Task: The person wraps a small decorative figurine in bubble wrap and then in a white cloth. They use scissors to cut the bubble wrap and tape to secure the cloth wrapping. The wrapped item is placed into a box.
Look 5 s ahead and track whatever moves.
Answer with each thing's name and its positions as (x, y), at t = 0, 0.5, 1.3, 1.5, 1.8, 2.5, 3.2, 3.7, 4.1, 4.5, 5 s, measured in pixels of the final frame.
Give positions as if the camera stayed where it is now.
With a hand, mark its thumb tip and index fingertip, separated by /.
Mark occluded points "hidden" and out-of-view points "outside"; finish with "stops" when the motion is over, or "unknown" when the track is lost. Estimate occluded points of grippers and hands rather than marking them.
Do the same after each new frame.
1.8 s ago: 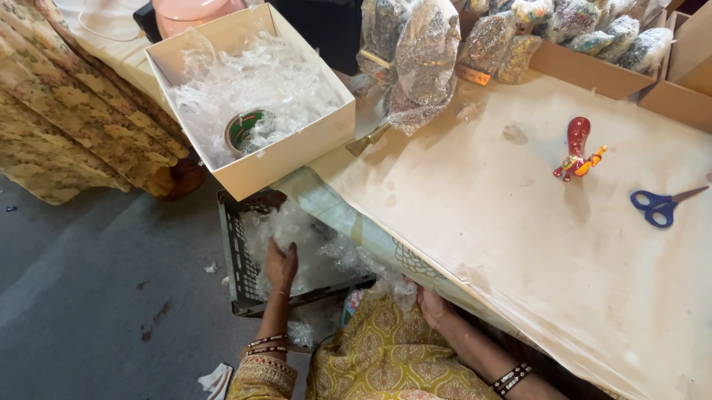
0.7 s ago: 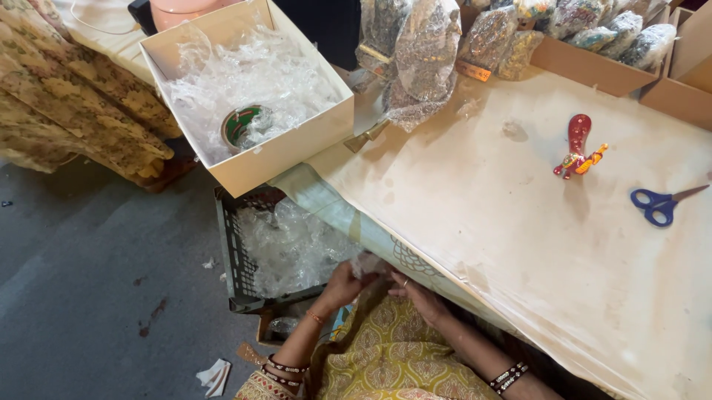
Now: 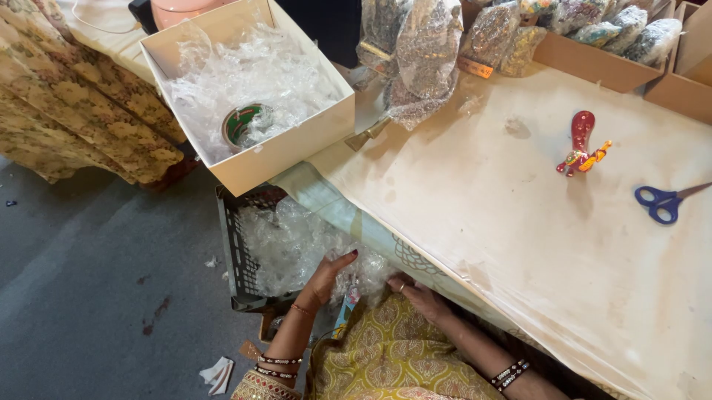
clear bubble wrap sheet: hidden hidden hidden hidden hidden (392, 285) (373, 299) (471, 288) (640, 189) (618, 205) (622, 202)
crumpled bubble wrap scrap: (365, 272) (260, 222) (291, 225) (291, 225) (291, 225) (291, 225) (291, 225) hidden hidden hidden hidden
left hand: (354, 255)/(333, 248) (278, 226)/(274, 224) (306, 263)/(292, 259) (309, 260)/(288, 256) (279, 234)/(264, 222) (387, 301)/(393, 283) (343, 269)/(346, 253) (334, 278)/(329, 239) (358, 277)/(369, 255) (541, 193)/(546, 151) (571, 149)/(575, 123)
right hand: (395, 284)/(399, 269) (396, 278)/(390, 273) (394, 281)/(389, 277) (395, 281)/(389, 277) (393, 281)/(389, 278) (407, 273)/(409, 262) (395, 298)/(390, 288) (527, 287)/(510, 269) (697, 187)/(663, 176) (695, 195)/(658, 187) (702, 199)/(653, 189)

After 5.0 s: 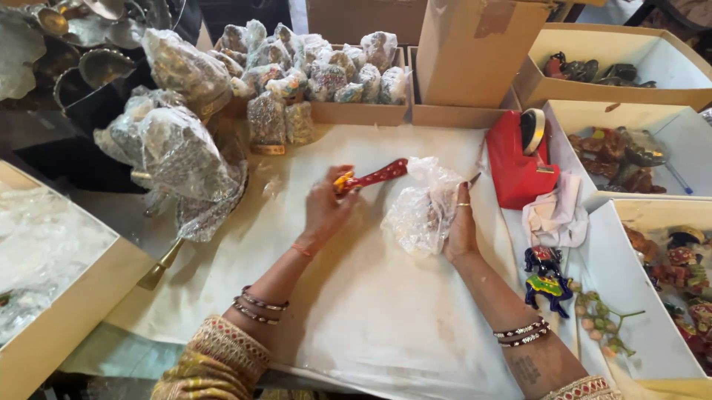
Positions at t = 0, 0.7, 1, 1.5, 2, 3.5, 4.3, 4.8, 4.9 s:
red peacock figurine: (367, 179) (352, 176) (338, 173) stops
clear bubble wrap sheet: (422, 209) (407, 222) (391, 231) (390, 225) (408, 232) (398, 215) (406, 219) stops
left hand: (357, 189)/(349, 167) (358, 195)/(349, 173) (381, 224)/(392, 203) (376, 208)/(375, 192) (351, 203)/(355, 201) (359, 200)/(354, 185) (388, 231)/(388, 202) (393, 221)/(392, 221) (394, 230)/(393, 234)
right hand: (465, 186)/(437, 189) (454, 195)/(418, 204) (421, 219)/(398, 224) (408, 212)/(414, 205) (448, 199)/(448, 187) (428, 204)/(438, 184) (419, 209)/(414, 197) (418, 208)/(415, 204) (421, 207)/(419, 201)

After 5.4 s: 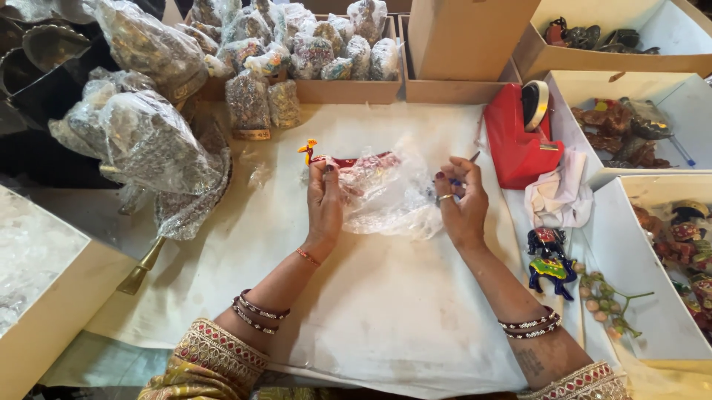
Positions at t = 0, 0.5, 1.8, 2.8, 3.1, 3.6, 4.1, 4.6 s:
clear bubble wrap sheet: (392, 193) (388, 187) (426, 182) (394, 181) (436, 182) (394, 183) (403, 182) (387, 196)
left hand: (332, 167)/(339, 169) (354, 181)/(354, 171) (391, 212)/(393, 189) (393, 216)/(383, 211) (397, 234)/(391, 232) (382, 219)/(371, 190) (381, 200)/(385, 182) (381, 212)/(363, 173)
right hand: (439, 177)/(452, 160) (440, 195)/(435, 174) (442, 182)/(437, 177) (428, 192)/(423, 187) (449, 182)/(443, 180) (436, 181)/(456, 157) (443, 183)/(451, 164) (431, 187)/(430, 176)

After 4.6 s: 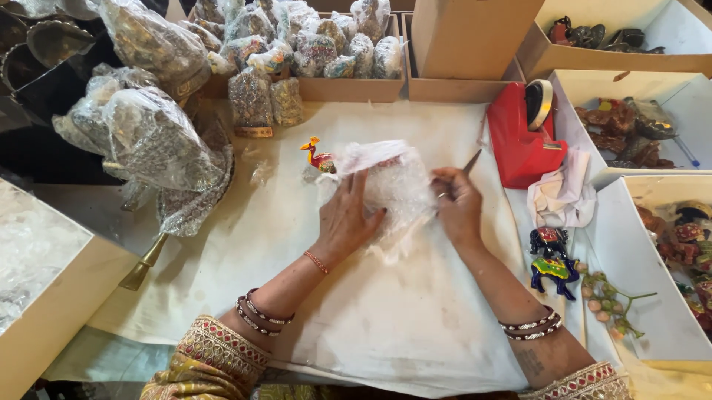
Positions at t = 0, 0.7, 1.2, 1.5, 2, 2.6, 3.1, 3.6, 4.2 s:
red peacock figurine: (326, 162) (326, 162) (326, 162) (326, 162) (326, 162) (326, 162) (326, 162) (326, 162) (343, 160)
clear bubble wrap sheet: (389, 194) (382, 193) (398, 197) (393, 194) (398, 205) (397, 211) (395, 202) (399, 204) (394, 213)
left hand: (383, 210)/(366, 171) (386, 221)/(372, 177) (382, 205)/(377, 167) (365, 203)/(373, 177) (382, 209)/(377, 194) (388, 220)/(384, 191) (363, 202)/(359, 189) (395, 240)/(391, 194) (317, 162)/(285, 124)
right hand: (434, 185)/(432, 175) (398, 218)/(394, 198) (438, 182)/(446, 167) (382, 248)/(383, 198) (422, 195)/(428, 186) (394, 257)/(390, 206) (430, 207)/(427, 184) (397, 234)/(400, 188) (396, 234)/(401, 191)

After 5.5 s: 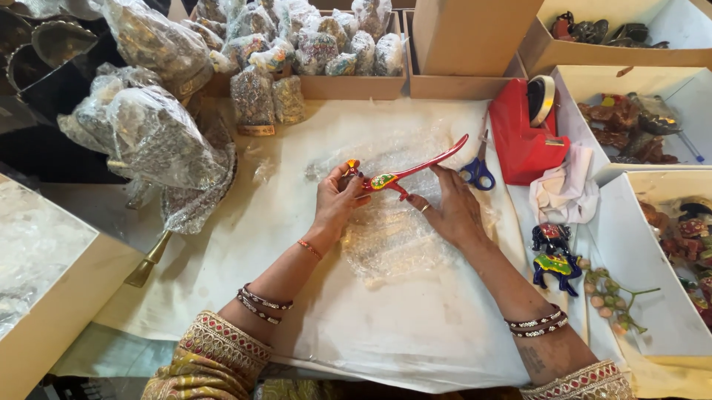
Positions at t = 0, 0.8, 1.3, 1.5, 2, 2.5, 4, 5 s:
clear bubble wrap sheet: (395, 209) (395, 209) (395, 209) (395, 209) (395, 209) (399, 215) (401, 206) (379, 215)
left hand: (359, 176)/(359, 164) (416, 284)/(403, 260) (410, 269)/(414, 268) (377, 195)/(378, 193) (321, 183)/(318, 164) (377, 204)/(377, 168) (419, 274)/(413, 271) (347, 159)/(330, 127)
right hand: (411, 200)/(434, 167) (427, 187)/(433, 176) (411, 203)/(422, 184) (412, 201)/(422, 184) (427, 191)/(431, 181) (454, 169)/(455, 169) (463, 165)/(451, 172) (397, 223)/(397, 198)

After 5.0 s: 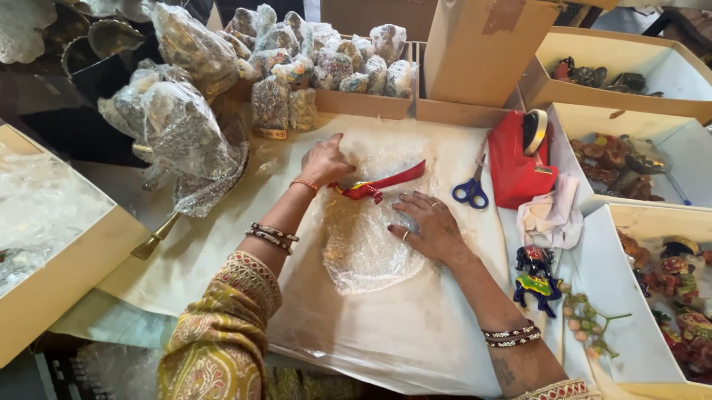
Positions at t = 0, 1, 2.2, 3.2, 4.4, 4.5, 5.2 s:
red peacock figurine: (376, 186) (373, 191) (372, 196) (374, 206) stops
clear bubble wrap sheet: (375, 217) (375, 231) (376, 235) (386, 247) (382, 250) stops
left hand: (352, 167)/(339, 136) (366, 212)/(374, 207) (363, 203)/(365, 192) (360, 221)/(365, 217) (358, 216)/(368, 213) (358, 215)/(369, 209) (356, 215)/(364, 209)
right hand: (392, 230)/(395, 207) (394, 222)/(387, 192) (395, 226)/(388, 200) (441, 203)/(427, 191) (422, 207)/(421, 202) stops

